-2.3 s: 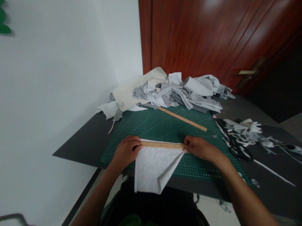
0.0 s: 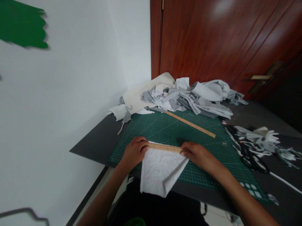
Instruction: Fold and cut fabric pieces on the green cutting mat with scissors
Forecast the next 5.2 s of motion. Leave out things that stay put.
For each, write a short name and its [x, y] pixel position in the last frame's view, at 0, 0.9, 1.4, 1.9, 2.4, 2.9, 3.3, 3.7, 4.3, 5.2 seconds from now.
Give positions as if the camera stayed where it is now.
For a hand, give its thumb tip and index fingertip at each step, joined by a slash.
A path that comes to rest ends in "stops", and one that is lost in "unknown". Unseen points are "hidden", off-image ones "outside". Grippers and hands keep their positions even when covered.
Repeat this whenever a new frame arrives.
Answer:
wooden ruler: [165, 148] [172, 150] [172, 138] [168, 136] [166, 135] [167, 136] [168, 136] [168, 136] [88, 163] [88, 163]
left hand: [146, 146]/[150, 145] [174, 163]/[172, 152] [184, 175]/[172, 149] [185, 177]/[172, 151] [183, 177]/[171, 151] [185, 175]/[171, 150] [184, 175]/[171, 150] [184, 175]/[171, 150] [184, 177]/[171, 151] [182, 173]/[171, 151]
right hand: [183, 152]/[182, 153] [183, 152]/[182, 153] [194, 154]/[196, 148] [197, 155]/[198, 154] [197, 155]/[198, 155] [196, 154]/[197, 153] [196, 154]/[197, 153] [196, 154]/[197, 153] [195, 138]/[193, 136] [176, 152]/[174, 152]

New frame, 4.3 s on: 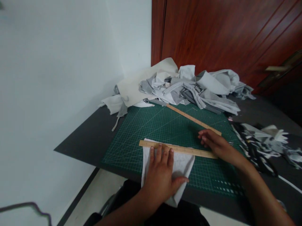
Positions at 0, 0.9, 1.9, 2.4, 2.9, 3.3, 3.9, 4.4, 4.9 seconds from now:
pink tailor's chalk: hidden [179, 153] [145, 139] [144, 140] [148, 141] hidden hidden hidden hidden
left hand: [188, 181]/[173, 151] [186, 178]/[174, 152] stops
right hand: [201, 138]/[198, 135] [180, 155]/[177, 154] [146, 139]/[144, 141] [145, 139]/[143, 142] [151, 142]/[151, 145] [164, 144]/[163, 146] [172, 144]/[170, 147] [160, 140]/[158, 143] [146, 139]/[144, 143]

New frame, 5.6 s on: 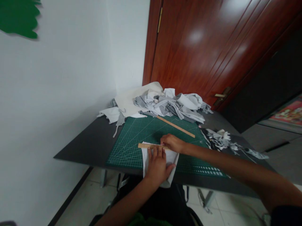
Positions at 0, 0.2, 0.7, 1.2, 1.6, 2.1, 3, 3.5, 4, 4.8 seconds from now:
light grey fabric piece: [165, 163] [165, 163] [165, 163] [165, 163] [165, 163] [157, 157] [146, 150] [141, 151] [145, 150] [151, 154]
wooden ruler: [158, 147] [158, 147] [158, 147] [158, 147] [158, 147] [167, 143] [176, 140] stops
pink tailor's chalk: hidden hidden [175, 142] [173, 137] [171, 133] [175, 133] stops
black scissors: [212, 142] [212, 142] [212, 142] [212, 142] [212, 142] [212, 142] [212, 142] [212, 142] [217, 149] [216, 150]
left hand: [174, 164]/[164, 149] [174, 164]/[164, 149] [174, 163]/[165, 149] [174, 164]/[164, 149] [171, 164]/[163, 148] [165, 164]/[164, 149] [159, 152]/[156, 157] [158, 162]/[156, 149] [162, 166]/[164, 151] [161, 168]/[171, 170]
right hand: [164, 144]/[162, 147] [171, 144]/[169, 148] [175, 141]/[173, 144] [180, 144]/[179, 147] [170, 132]/[171, 133] [167, 139]/[169, 140] [162, 146]/[160, 148] [167, 147]/[169, 146] [220, 149]/[223, 149] [214, 153]/[215, 153]

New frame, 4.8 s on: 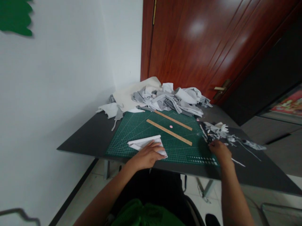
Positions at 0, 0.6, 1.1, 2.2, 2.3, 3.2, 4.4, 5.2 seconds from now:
black scissors: [211, 141] [210, 139] [215, 139] [225, 158] [224, 157] [184, 194] stops
left hand: [157, 158]/[166, 160] [164, 165]/[169, 160] [164, 166]/[168, 160] [164, 177]/[169, 160] [164, 180]/[169, 161] [163, 181]/[170, 162] [167, 190]/[171, 161] [167, 191]/[171, 161]
right hand: [209, 144]/[211, 144] [209, 142]/[208, 144] [217, 133]/[219, 138] [221, 156]/[225, 159] [224, 162]/[228, 161] [195, 220]/[182, 199] [186, 209]/[181, 195] [186, 209]/[181, 195]

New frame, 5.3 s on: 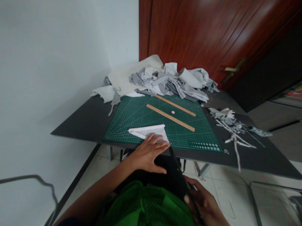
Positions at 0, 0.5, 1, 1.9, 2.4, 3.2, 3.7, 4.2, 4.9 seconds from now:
black scissors: [183, 178] [183, 176] [182, 176] [183, 177] [182, 173] [183, 165] [176, 163] [176, 166] [172, 165]
right hand: [184, 194]/[180, 179] [184, 185]/[181, 174] [183, 185]/[181, 173] [183, 188]/[180, 174] [182, 184]/[181, 174] [187, 175]/[184, 165] [182, 173]/[175, 165] [181, 179]/[175, 171] [178, 177]/[171, 169]

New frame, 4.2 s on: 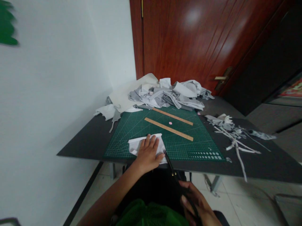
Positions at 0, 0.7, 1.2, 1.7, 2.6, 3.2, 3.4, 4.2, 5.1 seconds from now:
light grey fabric piece: [147, 148] [147, 148] [148, 149] [148, 154] stops
left hand: [163, 155]/[159, 141] [158, 142]/[158, 143] [161, 146]/[157, 134] [162, 154]/[158, 139] [164, 157]/[158, 139] [164, 158]/[158, 139] unknown
right hand: [181, 194]/[178, 186] [178, 192]/[173, 184] [177, 198]/[171, 189] unknown

